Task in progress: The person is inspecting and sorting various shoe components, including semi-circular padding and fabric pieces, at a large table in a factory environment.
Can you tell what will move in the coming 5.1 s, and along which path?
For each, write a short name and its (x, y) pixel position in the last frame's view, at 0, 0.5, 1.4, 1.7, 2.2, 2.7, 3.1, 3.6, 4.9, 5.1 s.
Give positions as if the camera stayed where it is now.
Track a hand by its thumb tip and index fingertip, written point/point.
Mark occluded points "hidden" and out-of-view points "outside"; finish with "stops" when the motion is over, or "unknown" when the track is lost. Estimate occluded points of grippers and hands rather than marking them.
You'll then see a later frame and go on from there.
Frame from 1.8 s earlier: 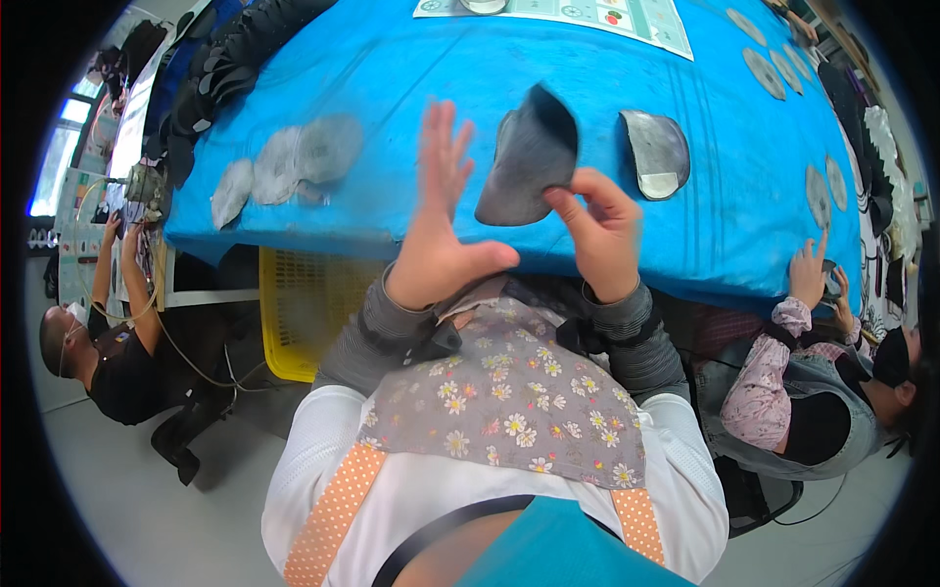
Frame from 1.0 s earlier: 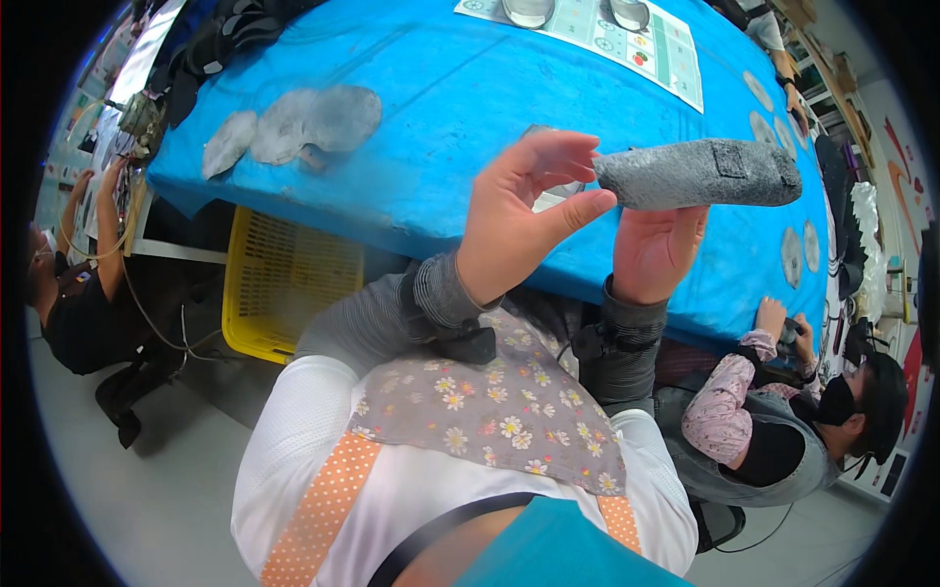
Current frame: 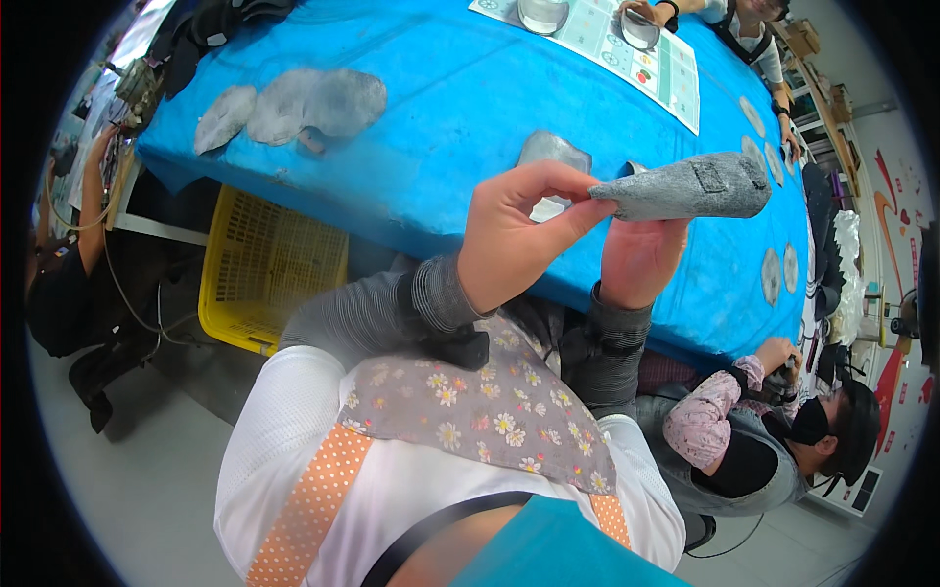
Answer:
grey semi-circular fabric piece: (683, 188) (638, 164) (621, 166) (622, 168) (624, 171) (568, 180) (575, 203) (634, 231) (659, 289) (659, 291)
black shoe padding with grey inner side: (554, 164) (554, 164) (554, 164) (554, 164) (554, 164) (554, 164) (545, 158) (593, 213) (627, 257) (627, 256)
left hand: (603, 210)/(602, 191) (572, 170)/(566, 170) (554, 167)/(549, 167) (551, 167)/(547, 165) (551, 173)/(551, 165) (489, 142)/(496, 141) (493, 142)/(548, 146) (540, 279)/(573, 158) (571, 310)/(629, 212) unknown
right hand: (691, 220)/(678, 180) (670, 194)/(651, 177) (655, 192)/(636, 193) (651, 193)/(632, 192) (645, 194)/(632, 203) (594, 190)/(589, 198) (596, 217)/(598, 219) (631, 258)/(652, 243) (636, 262)/(649, 251) (636, 261)/(648, 251)

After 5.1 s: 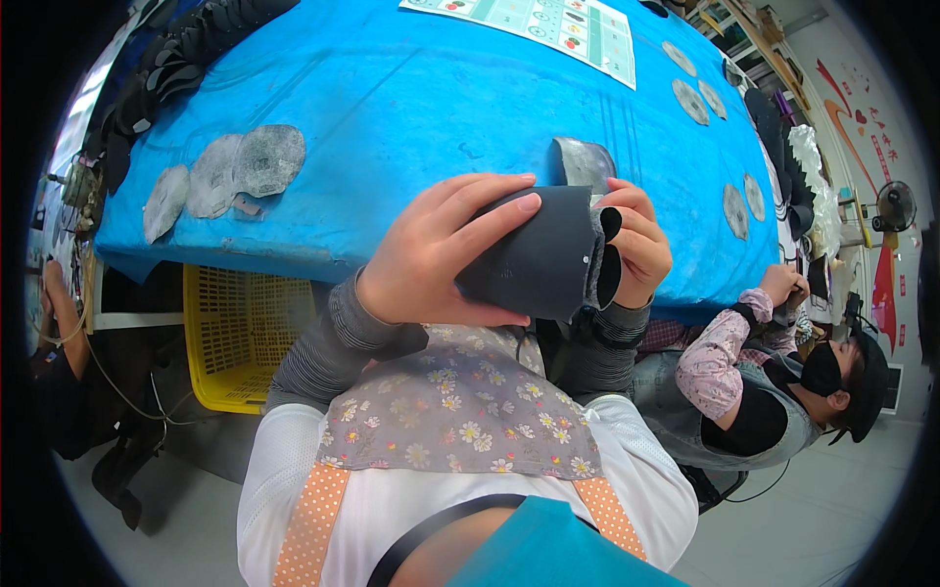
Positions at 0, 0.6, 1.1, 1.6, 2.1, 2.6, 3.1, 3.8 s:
grey semi-circular fabric piece: (605, 264) (603, 263) (601, 263) (599, 259) (593, 257) (551, 235) (479, 224) (436, 238)
black shoe padding with grey inner side: (532, 251) (533, 250) (534, 249) (535, 245) (534, 241) (513, 232) (473, 207) (459, 213)

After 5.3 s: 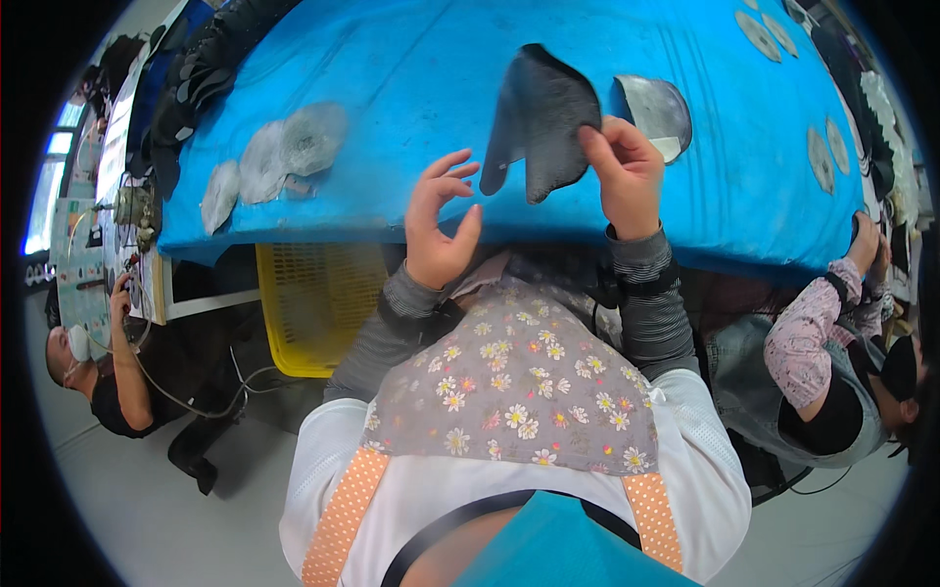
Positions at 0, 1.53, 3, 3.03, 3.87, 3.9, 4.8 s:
grey semi-circular fabric piece: (555, 135) (624, 143) hidden hidden (518, 189) (519, 188) (520, 256)
black shoe padding with grey inner side: (532, 117) (662, 105) (558, 118) (551, 113) (527, 206) (527, 209) (524, 293)
left hand: (476, 204)/(469, 188) (573, 159)/(556, 155) (507, 130)/(489, 80) (503, 130)/(486, 79) (473, 169)/(468, 148) (474, 168)/(470, 148) (491, 239)/(501, 223)
right hand: (582, 133)/(593, 148) (685, 139)/(635, 106) (614, 143)/(586, 102) (608, 141)/(576, 102) (572, 162)/(567, 134) (571, 167)/(566, 143) (571, 245)/(558, 232)

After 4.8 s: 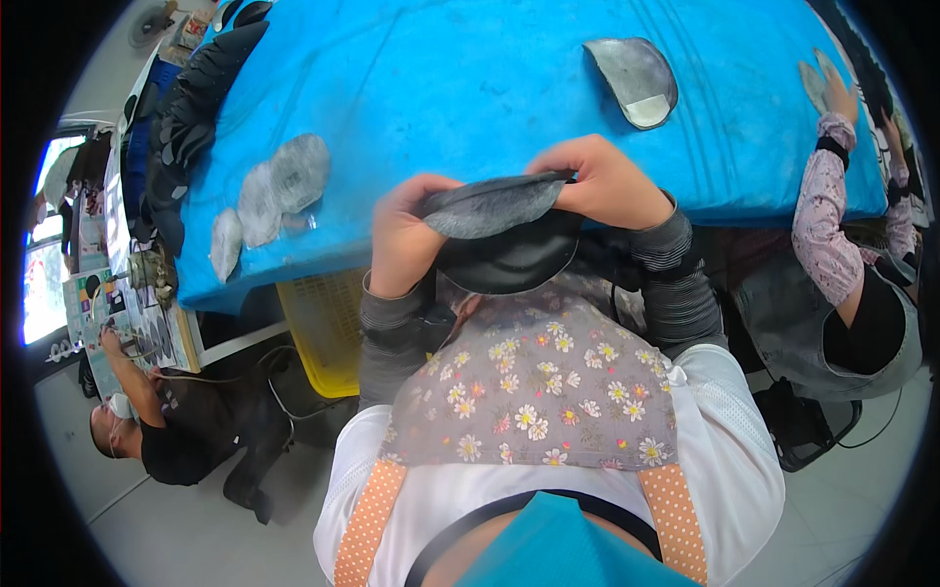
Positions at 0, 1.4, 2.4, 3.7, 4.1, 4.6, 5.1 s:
grey semi-circular fabric piece: (493, 210) hidden hidden (489, 172) (494, 189) (487, 189) (473, 182)
black shoe padding with grey inner side: (507, 247) (536, 257) (497, 153) (522, 207) (521, 217) (518, 225) (500, 214)
left hand: (461, 201)/(468, 185) (498, 219)/(493, 203) (436, 177)/(415, 125) (483, 194)/(474, 168) (486, 200)/(481, 169) (491, 198)/(465, 170) (453, 180)/(444, 159)
right hand: (539, 185)/(525, 177) (528, 206)/(524, 193) (537, 158)/(526, 131) (545, 193)/(585, 100) (520, 192)/(547, 103) (525, 181)/(546, 146) (520, 159)/(520, 139)

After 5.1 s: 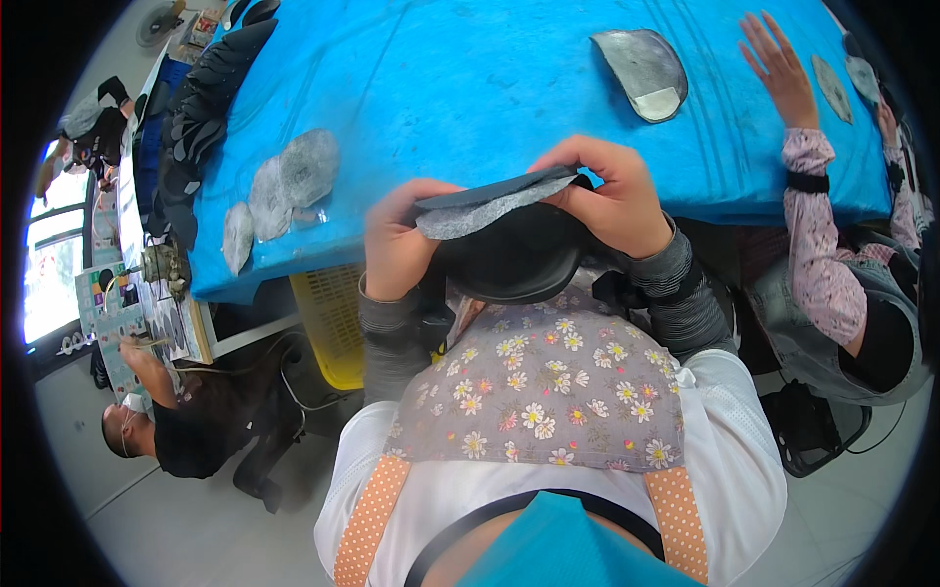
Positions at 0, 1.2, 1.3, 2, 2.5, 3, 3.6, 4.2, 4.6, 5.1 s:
black shoe padding with grey inner side: (511, 247) (513, 252) (511, 256) (527, 254) (520, 236) (520, 225) (513, 216) (518, 204) (507, 202) (512, 196)
left hand: (465, 208)/(456, 186) (481, 211)/(484, 195) (484, 214)/(485, 199) (492, 219)/(496, 207) (461, 202)/(450, 228) (481, 202)/(480, 192) (474, 184)/(471, 164) (470, 185)/(459, 160) (481, 183)/(467, 149) (420, 153)/(462, 152)
right hand: (533, 193)/(534, 172) (528, 201)/(515, 187) (527, 207)/(513, 191) (531, 200)/(532, 193) (546, 182)/(538, 201) (543, 213)/(543, 214) (538, 203)/(544, 201) (544, 194)/(552, 192) (531, 193)/(536, 186) (547, 191)/(549, 183)

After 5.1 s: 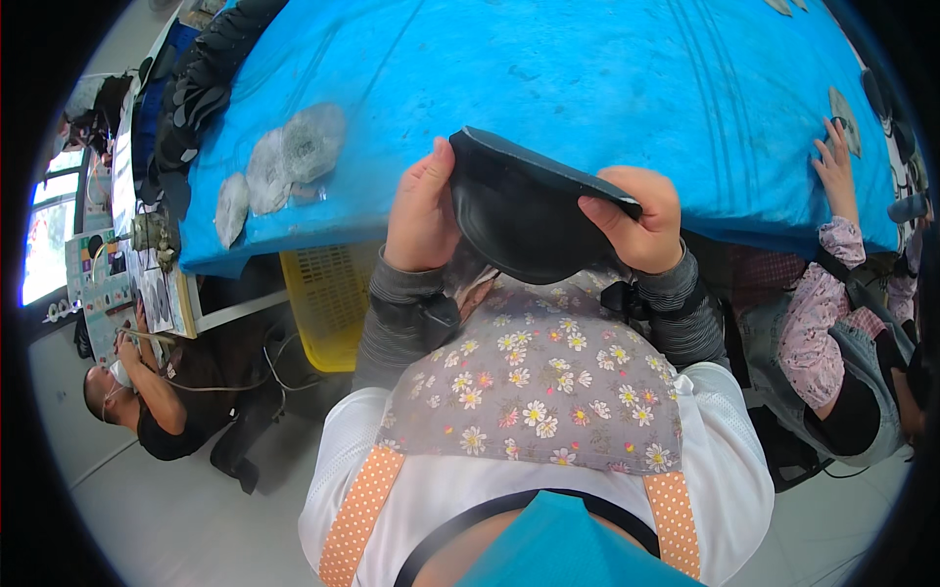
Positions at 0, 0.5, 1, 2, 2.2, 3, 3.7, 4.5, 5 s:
black shoe padding with grey inner side: (536, 205) (551, 208) (541, 151) (534, 113) (549, 123) (546, 200) (525, 203) (537, 193) (534, 216)
left hand: (439, 145)/(485, 149) (477, 174)/(511, 223) (493, 164)/(512, 216) (521, 167)/(526, 185) (525, 186)/(515, 194) (530, 226)/(532, 227) (514, 191)/(474, 150) (489, 174)/(463, 122) (462, 185)/(475, 220)
right hand: (575, 205)/(578, 198) (593, 212)/(602, 203) (591, 159)/(599, 152) (548, 167)/(543, 228) (558, 163)/(552, 218) (568, 196)/(585, 133) (563, 185)/(580, 181) (582, 189)/(594, 184) (582, 177)/(573, 185)

